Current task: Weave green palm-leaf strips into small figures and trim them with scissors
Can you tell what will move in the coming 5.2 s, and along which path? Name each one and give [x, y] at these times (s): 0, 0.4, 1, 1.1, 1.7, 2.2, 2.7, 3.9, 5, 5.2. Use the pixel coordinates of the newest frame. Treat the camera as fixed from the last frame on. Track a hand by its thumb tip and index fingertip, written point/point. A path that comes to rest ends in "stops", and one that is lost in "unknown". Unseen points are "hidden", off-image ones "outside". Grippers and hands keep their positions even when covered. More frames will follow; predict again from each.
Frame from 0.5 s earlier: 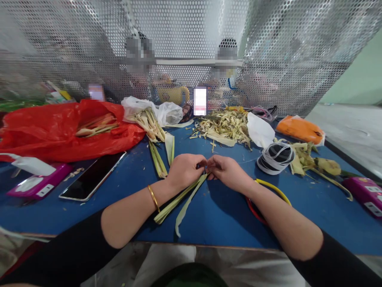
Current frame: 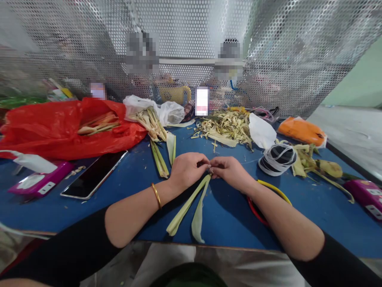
bunch of green palm-leaf strips: [193, 198] [192, 192] [192, 190] [194, 189] [196, 199] [195, 201] [195, 202] [194, 201] [195, 198] [196, 197]
left hand: [207, 165]/[209, 166] [208, 162]/[208, 165] [201, 159]/[200, 164] [202, 156]/[202, 160] [207, 160]/[204, 165] [213, 168]/[208, 173] [213, 169]/[214, 176] [212, 166]/[213, 173] [208, 172]/[209, 170] [207, 172]/[208, 171]
right hand: [210, 170]/[209, 172] [212, 165]/[213, 168] [211, 162]/[213, 168] [212, 161]/[215, 166] [209, 166]/[213, 171] [211, 160]/[215, 169] [211, 162]/[213, 170] [210, 164]/[212, 166] [211, 167]/[206, 162] [211, 172]/[204, 169]

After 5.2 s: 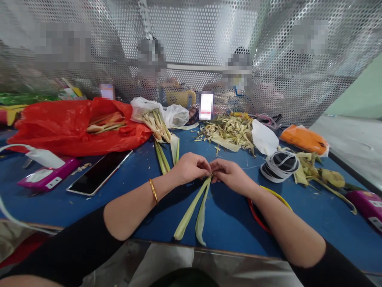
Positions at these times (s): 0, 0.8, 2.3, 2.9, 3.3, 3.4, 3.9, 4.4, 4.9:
bunch of green palm-leaf strips: [198, 199] [190, 196] [193, 189] [191, 191] [192, 190] [192, 190] [188, 188] [197, 200] [202, 197]
left hand: [209, 175]/[211, 174] [208, 169]/[210, 170] [211, 165]/[210, 166] [212, 165]/[211, 166] [212, 166]/[210, 166] [212, 165]/[210, 166] [203, 162]/[201, 166] [213, 162]/[207, 167] [216, 162]/[212, 160]
right hand: [213, 175]/[207, 172] [212, 172]/[208, 170] [213, 167]/[215, 170] [212, 170]/[212, 171] [214, 167]/[216, 169] [214, 166]/[216, 168] [216, 164]/[217, 169] [211, 168]/[213, 172] [212, 165]/[213, 169]

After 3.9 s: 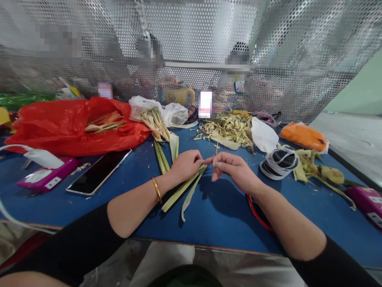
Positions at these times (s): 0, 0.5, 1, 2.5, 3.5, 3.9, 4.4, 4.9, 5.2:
bunch of green palm-leaf strips: [187, 187] [197, 198] [202, 195] [195, 127] [196, 132] [199, 135] [186, 155] [199, 166] [210, 168]
red and yellow handled scissors: [254, 212] [254, 212] [254, 212] [261, 183] [228, 161] [232, 160] [231, 160] [224, 165] [226, 166]
left hand: [203, 160]/[201, 165] [212, 161]/[207, 165] [215, 160]/[211, 158] [205, 129]/[201, 136] [199, 134]/[197, 141] [202, 137]/[199, 143] [207, 134]/[202, 136] [203, 138]/[213, 139] [210, 147]/[220, 160]
right hand: [215, 162]/[217, 167] [210, 166]/[213, 170] [211, 163]/[212, 167] [252, 191]/[242, 170] [229, 142]/[206, 156] [231, 140]/[211, 153] [219, 153]/[224, 151] [220, 160]/[217, 150] [219, 160]/[211, 157]

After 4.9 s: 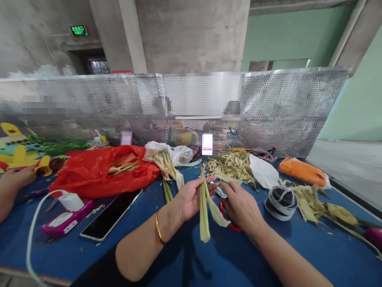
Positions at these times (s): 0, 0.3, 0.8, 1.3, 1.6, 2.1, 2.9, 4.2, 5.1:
bunch of green palm-leaf strips: [204, 206] [214, 208] [224, 181] [215, 184] [211, 182] [209, 181] [206, 179] [227, 184] [221, 187]
left hand: [206, 178]/[215, 178] [213, 186]/[222, 199] [228, 202]/[233, 211] [222, 195]/[226, 205] [217, 190]/[220, 199] [217, 189]/[220, 199] [213, 187]/[216, 195] [227, 207]/[226, 216] [219, 191]/[228, 208]
right hand: [223, 199]/[219, 189] [220, 200]/[214, 196] [226, 183]/[226, 185] [227, 182]/[230, 189] [243, 175]/[248, 176] [226, 190]/[221, 190] [227, 190]/[225, 194] [222, 187]/[228, 190] [228, 189]/[225, 190]

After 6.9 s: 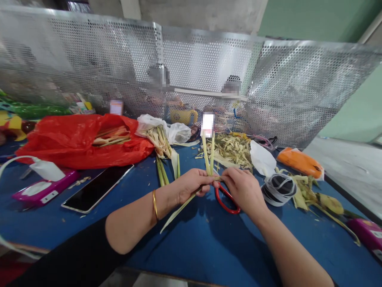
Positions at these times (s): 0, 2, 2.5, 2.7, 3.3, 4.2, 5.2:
bunch of green palm-leaf strips: [209, 174] [208, 182] [215, 182] [216, 181] [217, 178] stops
left hand: [220, 179]/[219, 184] [218, 172]/[221, 182] [223, 175]/[222, 185] [222, 178]/[218, 181] [221, 177]/[220, 177] [227, 184]/[227, 189] [218, 178]/[219, 177]
right hand: [224, 175]/[223, 180] [202, 201]/[196, 200] [222, 179]/[226, 185] [221, 178]/[225, 184] [221, 176]/[224, 182] [226, 174]/[226, 180] [234, 184]/[225, 183]

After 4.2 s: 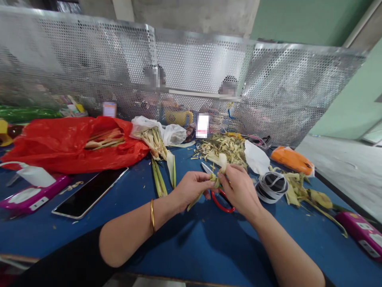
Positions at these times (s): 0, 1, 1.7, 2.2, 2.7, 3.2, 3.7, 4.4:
bunch of green palm-leaf strips: [215, 182] [214, 180] [216, 179] [215, 180] [216, 181] [219, 199] [223, 208] [213, 187]
left hand: [222, 183]/[221, 188] [213, 178]/[214, 177] [214, 179]/[212, 179] [216, 180]/[213, 180] [217, 181]/[215, 181] [221, 194]/[221, 198] [226, 214]/[228, 219] [219, 180]/[216, 185]
right hand: [221, 173]/[221, 180] [228, 183]/[220, 182] [221, 177]/[225, 187] [219, 179]/[227, 190] [219, 178]/[228, 190] [215, 181]/[218, 188] [230, 164]/[231, 171] [220, 174]/[219, 177]

